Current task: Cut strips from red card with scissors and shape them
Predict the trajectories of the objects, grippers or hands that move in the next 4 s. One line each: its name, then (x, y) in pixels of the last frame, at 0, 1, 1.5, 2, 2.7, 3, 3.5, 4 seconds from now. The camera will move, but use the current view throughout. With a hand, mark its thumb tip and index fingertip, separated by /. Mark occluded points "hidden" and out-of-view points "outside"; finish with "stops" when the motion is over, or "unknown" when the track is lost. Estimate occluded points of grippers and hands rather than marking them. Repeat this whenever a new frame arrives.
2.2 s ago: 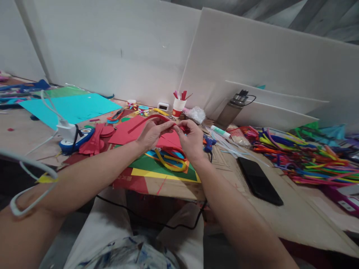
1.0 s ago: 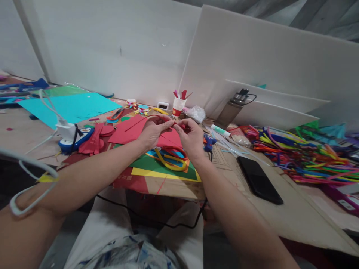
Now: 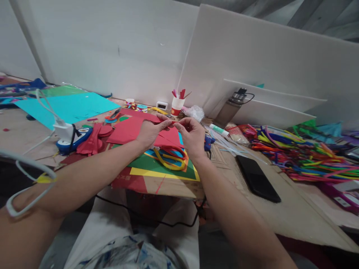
left hand: (173, 119)/(170, 121) (172, 120)/(168, 119) (173, 121)/(169, 121) (173, 120)/(169, 120) (171, 119)/(167, 120) (169, 118)/(166, 119) (172, 121)/(170, 121) (168, 115)/(165, 114)
right hand: (174, 123)/(178, 124) (172, 122)/(180, 117) (173, 123)/(176, 122) (174, 123)/(176, 123) (177, 122)/(176, 124) stops

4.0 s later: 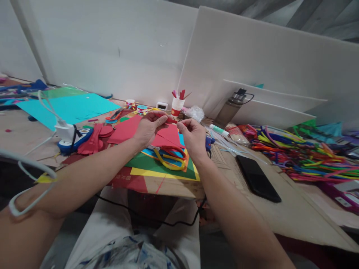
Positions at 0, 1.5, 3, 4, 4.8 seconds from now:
red card strip: (157, 114) (150, 116) (153, 113) (152, 115) (150, 115)
left hand: (168, 116)/(165, 114) (171, 119)/(167, 119) (166, 115)/(164, 115) (172, 122)/(169, 120) (169, 118)/(167, 122)
right hand: (178, 122)/(178, 125) (171, 126)/(174, 127) (176, 124)/(177, 126) stops

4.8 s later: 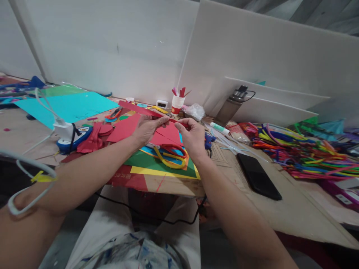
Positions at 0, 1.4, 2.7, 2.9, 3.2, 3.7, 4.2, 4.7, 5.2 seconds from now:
red card strip: (149, 113) (149, 118) (152, 112) (153, 113) (154, 111) (155, 113) (158, 117) (160, 112) (159, 114)
right hand: (176, 122)/(176, 123) (174, 124)/(173, 125) (172, 125)/(171, 125) (172, 125)/(170, 126) (173, 125)/(171, 127) (173, 126)/(171, 128) (170, 129)/(170, 131) (170, 129)/(169, 132) (168, 130)/(167, 133)

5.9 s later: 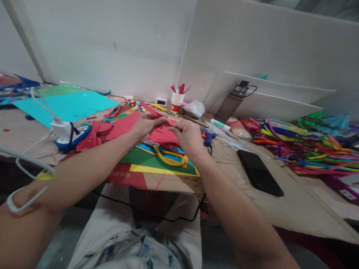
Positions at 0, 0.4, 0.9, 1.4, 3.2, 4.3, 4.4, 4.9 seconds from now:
red card strip: (158, 116) (161, 116) (159, 113) (160, 114) (165, 119) stops
left hand: (168, 117)/(167, 118) (170, 119)/(169, 123) (167, 120)/(169, 119) (164, 114)/(167, 115) (169, 114)/(170, 119) (163, 110)/(161, 114) stops
right hand: (170, 126)/(167, 129) (170, 128)/(169, 132) (168, 128)/(165, 133) (167, 128)/(167, 135) (170, 128)/(169, 135) stops

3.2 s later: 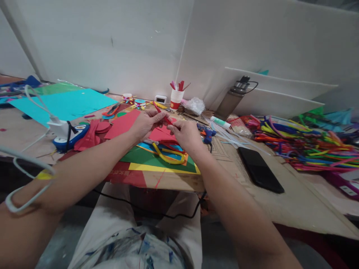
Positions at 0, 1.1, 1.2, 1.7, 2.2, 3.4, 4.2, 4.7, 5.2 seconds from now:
left hand: (168, 112)/(169, 116) (162, 107)/(160, 112) (163, 107)/(159, 112) (165, 108)/(159, 114) (165, 108)/(162, 113) (161, 106)/(164, 107) (160, 104)/(163, 106) (167, 112)/(164, 115) (167, 113)/(163, 118)

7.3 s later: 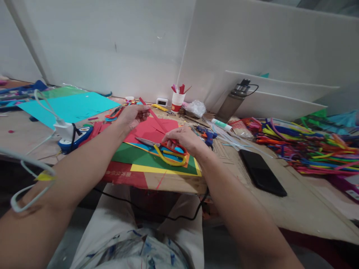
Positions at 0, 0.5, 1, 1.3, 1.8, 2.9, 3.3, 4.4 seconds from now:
red card strip: (154, 114) (150, 109) (161, 107) (171, 111) (161, 131) (157, 138) (159, 137) (157, 141)
left hand: (149, 107)/(147, 107) (139, 102)/(138, 101) (144, 96)/(143, 99) (154, 110)/(153, 108) (171, 117)/(176, 132) (177, 120)/(177, 129) (174, 114)/(178, 128) (177, 118)/(174, 130)
right hand: (166, 137)/(164, 142) (167, 139)/(165, 144) (176, 117)/(179, 113) (188, 110)/(187, 110) (179, 120)/(179, 121) (180, 117)/(178, 120) (179, 117)/(176, 121) (180, 111)/(179, 122)

